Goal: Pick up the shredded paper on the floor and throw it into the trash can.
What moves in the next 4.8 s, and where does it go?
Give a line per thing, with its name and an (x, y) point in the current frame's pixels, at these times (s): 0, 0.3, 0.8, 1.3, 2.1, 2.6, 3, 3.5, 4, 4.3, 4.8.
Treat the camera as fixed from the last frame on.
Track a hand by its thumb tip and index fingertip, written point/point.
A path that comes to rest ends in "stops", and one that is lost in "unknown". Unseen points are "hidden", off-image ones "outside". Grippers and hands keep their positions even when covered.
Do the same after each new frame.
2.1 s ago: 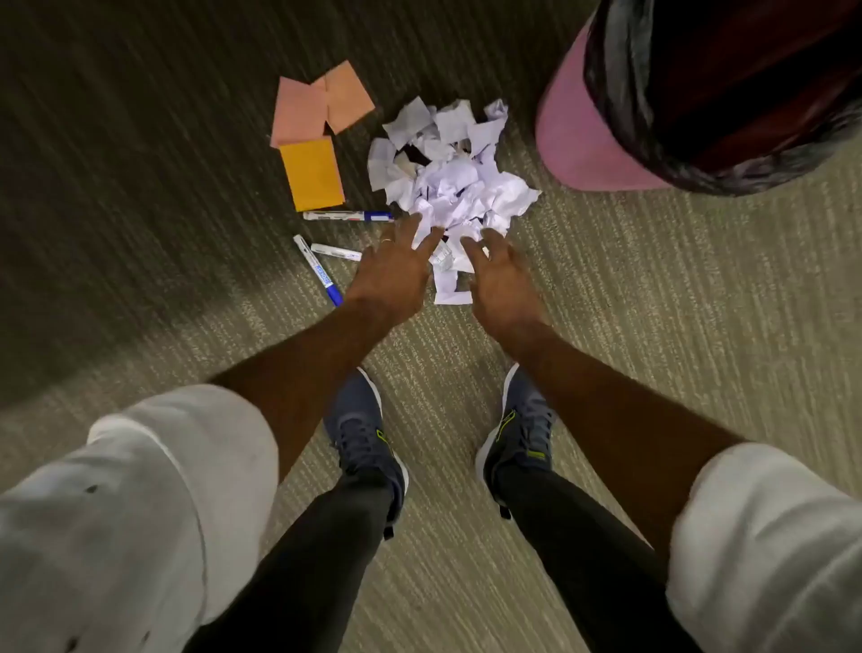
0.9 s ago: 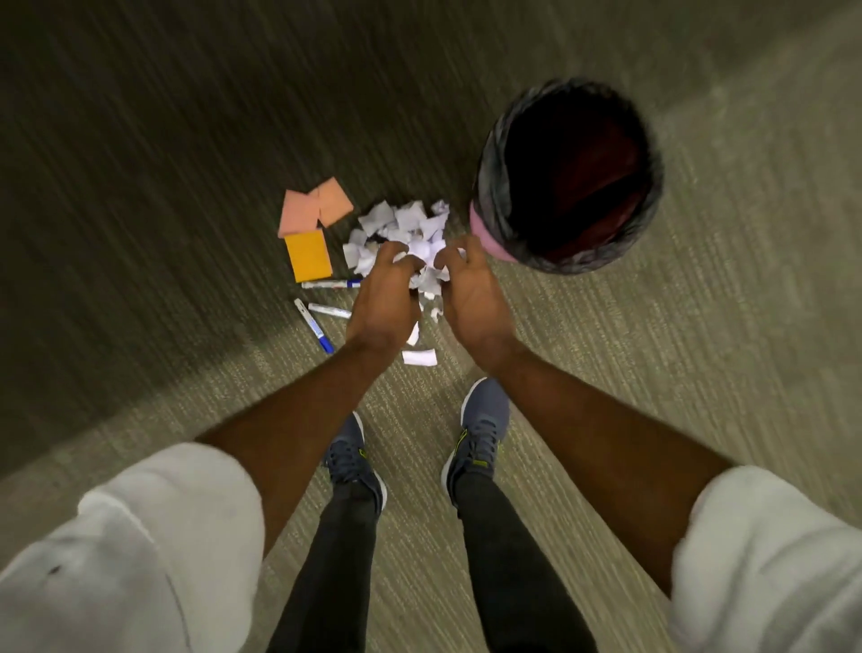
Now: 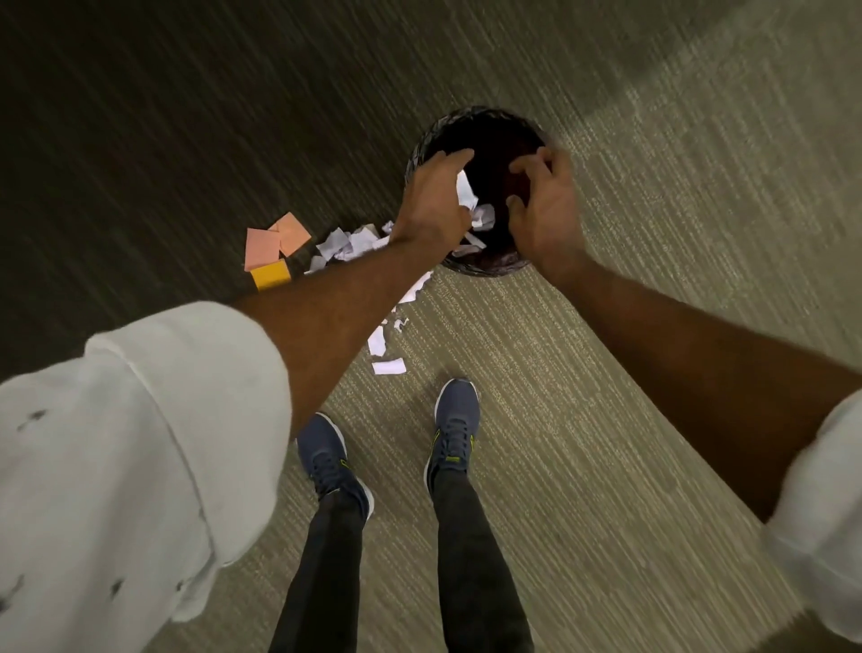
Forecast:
bunch of white paper scraps: (470, 205) (456, 225) (456, 225) hidden hidden hidden hidden hidden hidden hidden hidden
bunch of white paper scraps: hidden hidden (362, 292) (362, 289) (367, 295) (428, 246) (488, 191) (466, 224) (466, 224) hidden hidden
left hand: (467, 209)/(462, 149) (416, 248)/(426, 213) (344, 324)/(344, 287) (347, 315)/(340, 278) (332, 305)/(341, 291) (394, 246)/(400, 233) (467, 191)/(479, 162) (458, 208)/(469, 156) (367, 321)/(363, 289) (357, 362)/(352, 331) (338, 343)/(365, 310)
right hand: (520, 201)/(520, 168) (478, 243)/(473, 213) (402, 327)/(383, 302) (387, 303)/(360, 274) (390, 299)/(376, 294) (452, 240)/(440, 233) (524, 194)/(513, 181) (525, 200)/(512, 177) (426, 321)/(403, 304) (402, 373)/(387, 356) (398, 360)/(361, 335)

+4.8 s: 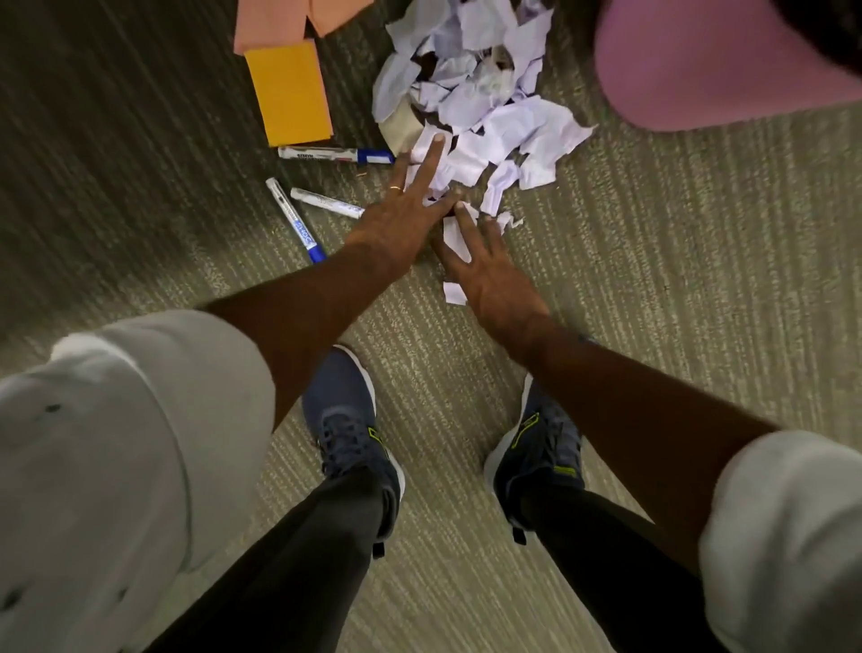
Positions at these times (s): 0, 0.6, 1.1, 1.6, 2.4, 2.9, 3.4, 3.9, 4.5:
bunch of white paper scraps: (427, 168) (435, 181) (433, 180) (453, 248) outside hidden hidden hidden hidden
bunch of white paper scraps: (459, 242) (458, 258) (489, 220) (485, 209) (612, 107) outside outside hidden hidden
left hand: (394, 236)/(456, 180) (420, 215)/(436, 203) (431, 218)/(445, 200) (434, 276)/(453, 241) (504, 139)/(529, 111) unknown
right hand: (493, 287)/(439, 229) (476, 247)/(458, 223) (503, 228)/(506, 175) (515, 198)/(502, 174) (705, 119)/(672, 61) outside outside outside (552, 272)/(532, 241)

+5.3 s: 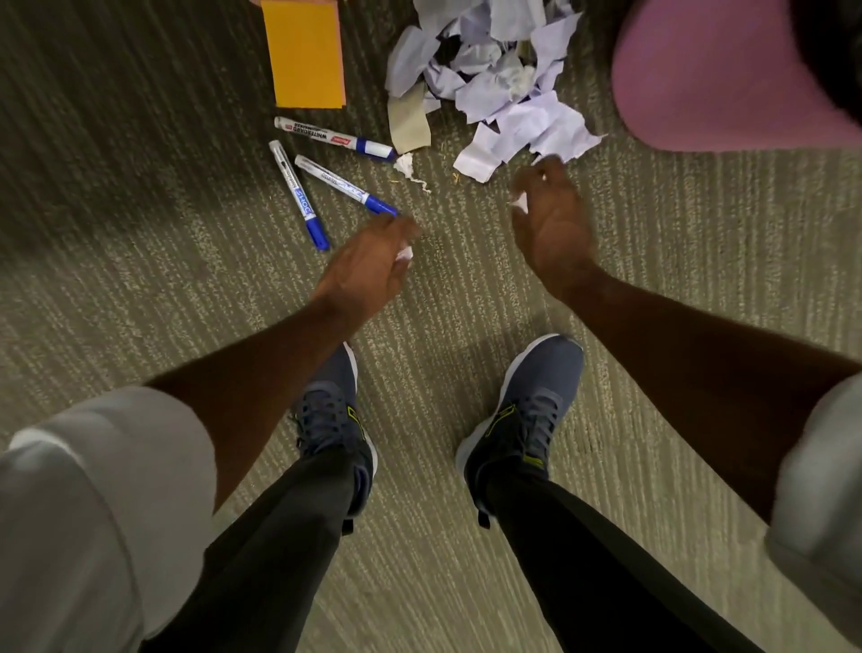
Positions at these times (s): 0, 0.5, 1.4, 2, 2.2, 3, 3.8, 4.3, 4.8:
bunch of white and beige paper scraps: (409, 97) (416, 93) (540, 36) outside outside outside hidden hidden hidden
bunch of white paper scraps: (559, 132) (548, 138) (613, 118) outside outside hidden hidden hidden hidden
bunch of white paper scraps: hidden hidden hidden hidden hidden (461, 141) (461, 141) (461, 141) (468, 173)
bunch of white paper scraps: hidden hidden hidden hidden hidden (531, 186) (531, 186) (488, 156) (531, 187)
left hand: (402, 256)/(414, 232) (437, 172)/(449, 156) (550, 37)/(553, 8) unknown
right hand: (524, 204)/(520, 175) (539, 167)/(525, 109) (650, 109)/(654, 70) outside outside outside (509, 226)/(553, 145) (485, 166)/(506, 125) (540, 200)/(543, 166)

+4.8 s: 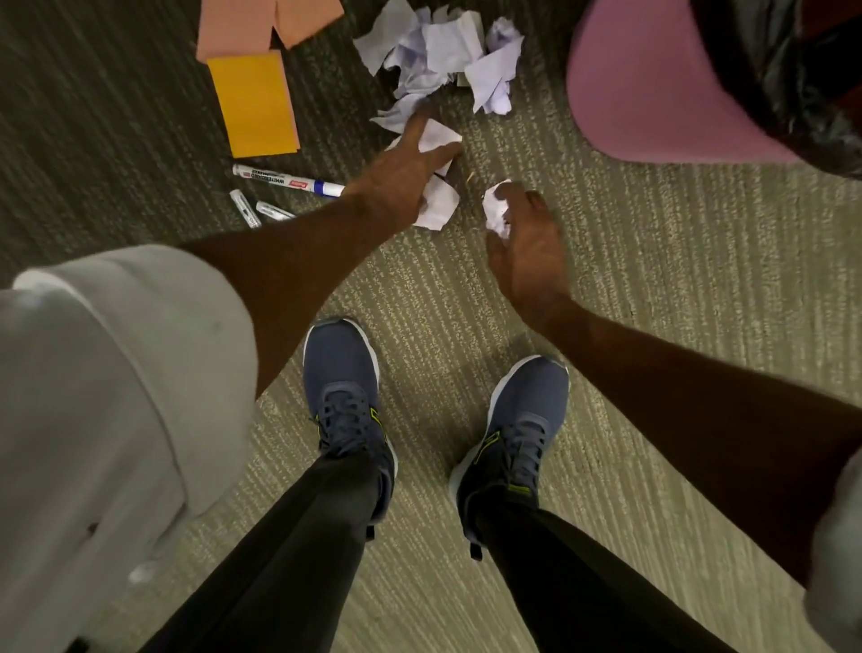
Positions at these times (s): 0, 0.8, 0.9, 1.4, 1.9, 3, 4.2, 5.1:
bunch of white paper scraps: (434, 199) (424, 227) (425, 223) outside outside hidden hidden hidden
bunch of white paper scraps: (497, 209) (502, 226) (498, 234) (692, 60) outside hidden hidden hidden
bunch of white paper scraps: (404, 51) (404, 51) (404, 51) (404, 51) (404, 51) (404, 51) (388, 97) outside
bunch of white and beige paper scraps: (485, 65) (485, 65) (485, 65) (485, 65) (485, 65) (485, 65) (456, 102) outside
left hand: (413, 196)/(456, 139) (407, 212)/(426, 204) (403, 206)/(421, 202) outside outside (386, 150)/(385, 64) (380, 120)/(384, 100) outside
right hand: (498, 228)/(500, 192) (511, 219)/(507, 204) (509, 226)/(506, 215) outside outside (489, 209)/(487, 108) (488, 120)/(476, 102) outside

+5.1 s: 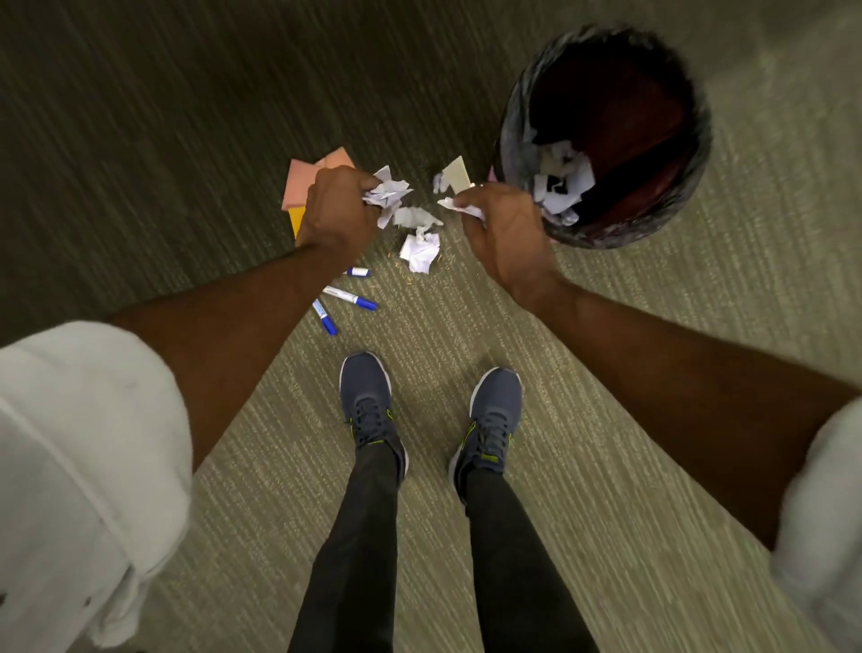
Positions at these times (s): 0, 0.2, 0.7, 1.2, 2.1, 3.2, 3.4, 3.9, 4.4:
bunch of white paper scraps: (387, 194) (435, 151) (607, 123) (590, 184) hidden hidden hidden hidden hidden
bunch of white and beige paper scraps: (459, 191) (510, 144) (644, 138) (631, 179) hidden hidden hidden hidden hidden
bunch of white paper scraps: (416, 219) (416, 219) (416, 219) (416, 219) (416, 219) (393, 234) (397, 244) (414, 271) (403, 259)
bunch of white paper scraps: (420, 250) (420, 250) (420, 250) (420, 250) (420, 250) (418, 253) (418, 252) (429, 256) (447, 245)
left hand: (388, 203)/(383, 191) (447, 158)/(437, 150) (611, 139)/(603, 126) (590, 141)/(593, 103) (427, 269)/(402, 235) (382, 238)/(384, 236) (397, 251)/(396, 244) (414, 269)/(411, 262) (399, 272)/(390, 263)
right hand: (470, 211)/(459, 198) (517, 166)/(505, 153) (649, 158)/(631, 149) (672, 149)/(665, 135) (459, 246)/(446, 227) (415, 261)/(420, 232) (414, 274)/(412, 236) (429, 259)/(425, 249) (443, 246)/(441, 240)

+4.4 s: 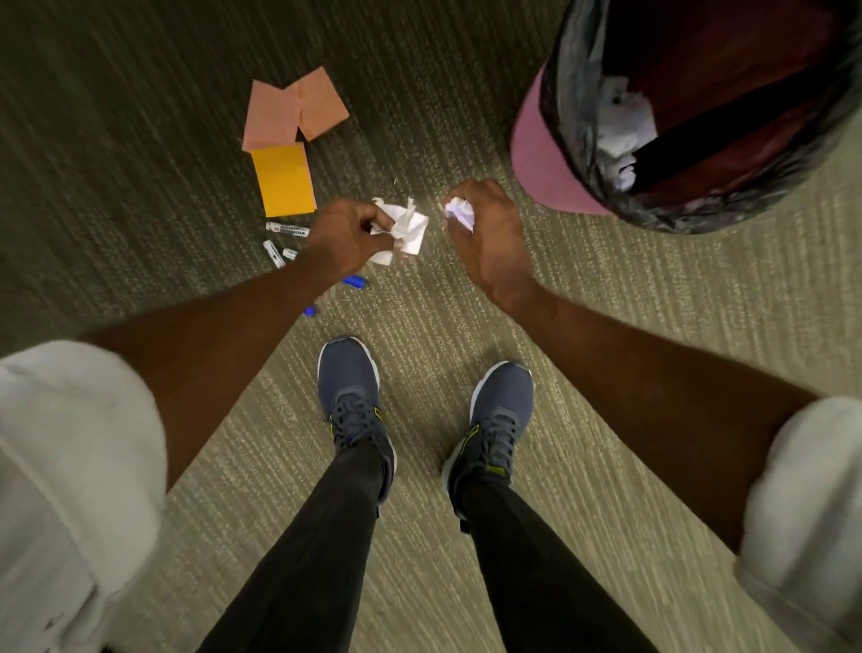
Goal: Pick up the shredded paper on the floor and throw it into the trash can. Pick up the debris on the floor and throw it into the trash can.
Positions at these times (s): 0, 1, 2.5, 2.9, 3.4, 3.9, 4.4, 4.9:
bunch of white paper scraps: (400, 229) (722, 94) hidden hidden hidden hidden hidden hidden
tiny tan debris bits: hidden hidden (359, 261) (361, 258) (361, 247) (384, 228) stops
tiny tan debris bits: hidden hidden (439, 232) (437, 235) (425, 243) (401, 256) (405, 255) (397, 179)
left hand: (394, 245)/(383, 232) (695, 116)/(693, 79) (353, 263)/(350, 260) (353, 253)/(355, 256) (361, 240)/(360, 247) (386, 242)/(382, 228) (386, 226)/(383, 227) (385, 239)/(377, 243)
right hand: (456, 214)/(453, 205) (745, 104)/(726, 110) (464, 239)/(453, 235) (448, 227)/(435, 231) (424, 234)/(430, 242) (404, 259)/(407, 248) (418, 257)/(411, 239) (409, 178)/(400, 174)

